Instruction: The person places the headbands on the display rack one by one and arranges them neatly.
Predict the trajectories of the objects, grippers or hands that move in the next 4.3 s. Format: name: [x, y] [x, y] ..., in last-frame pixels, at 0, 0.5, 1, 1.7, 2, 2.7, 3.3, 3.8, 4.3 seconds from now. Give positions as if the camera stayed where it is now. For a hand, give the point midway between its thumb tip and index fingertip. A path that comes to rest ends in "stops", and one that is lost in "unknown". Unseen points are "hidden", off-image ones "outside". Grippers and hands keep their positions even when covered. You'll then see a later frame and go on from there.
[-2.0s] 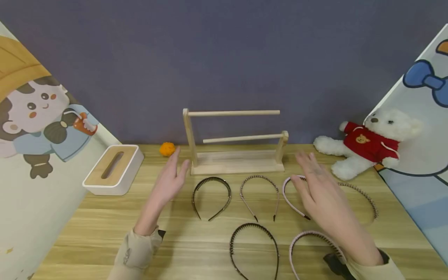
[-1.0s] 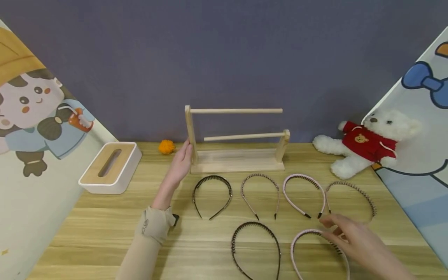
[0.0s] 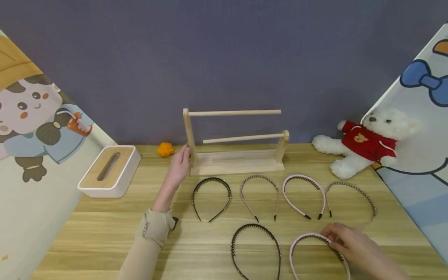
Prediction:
pale pink wrapped headband: [320, 259] [316, 256] [315, 253] [317, 246] [319, 233] [307, 197] [302, 170] [297, 149] [298, 136]
right hand: [329, 244] [328, 238] [328, 233] [336, 228] [341, 220] [327, 194] [318, 171] [314, 151] [313, 137]

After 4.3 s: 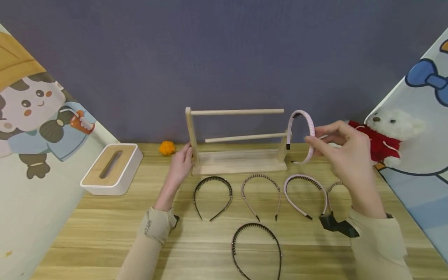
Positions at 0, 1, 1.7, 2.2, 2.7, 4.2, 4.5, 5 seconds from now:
pale pink wrapped headband: [300, 135] [291, 121] [271, 119] [256, 120] [244, 119] [205, 122] [201, 125] [200, 124]
right hand: [315, 137] [303, 122] [281, 120] [264, 119] [250, 120] [208, 123] [202, 125] [200, 125]

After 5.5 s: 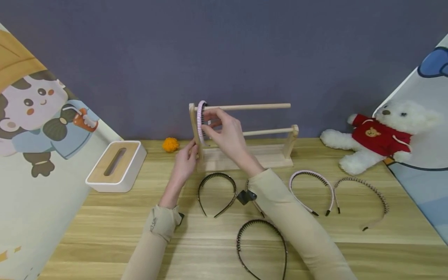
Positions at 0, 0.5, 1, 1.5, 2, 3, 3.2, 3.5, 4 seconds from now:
right hand: [203, 119] [218, 127] [244, 154] [256, 185] [264, 209] [272, 228] stops

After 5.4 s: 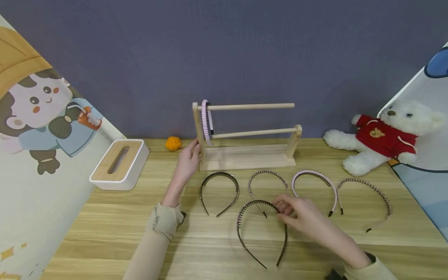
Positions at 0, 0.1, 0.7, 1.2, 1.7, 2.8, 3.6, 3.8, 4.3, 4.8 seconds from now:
black headband with pink beads: [262, 232] [262, 229] [261, 212] [262, 194] [266, 181] [289, 157] [305, 135] [307, 130] [309, 123] [304, 116]
right hand: [277, 214] [277, 211] [280, 198] [283, 183] [289, 177] [309, 158] [324, 134] [325, 129] [324, 123] [317, 116]

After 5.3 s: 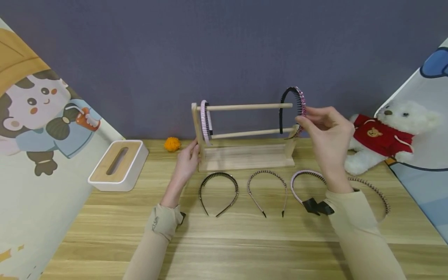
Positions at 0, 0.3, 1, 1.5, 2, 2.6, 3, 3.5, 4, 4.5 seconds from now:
black headband with pink beads: [293, 112] [284, 111] [259, 108] [243, 110] [231, 111] [223, 117] [222, 120] stops
right hand: [305, 112] [295, 112] [270, 111] [251, 113] [236, 115] [226, 121] [226, 123] [226, 123] [243, 117] [287, 121]

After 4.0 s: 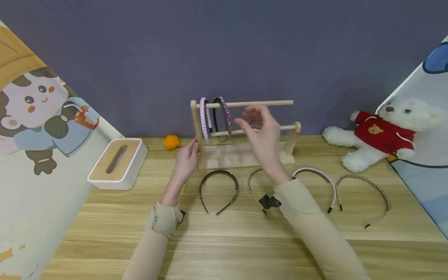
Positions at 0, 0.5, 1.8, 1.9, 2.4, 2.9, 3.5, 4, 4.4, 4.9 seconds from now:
right hand: [242, 114] [287, 118] [386, 174] [390, 177] [391, 186] [391, 191] [391, 193] [393, 198] [394, 198] [398, 193]

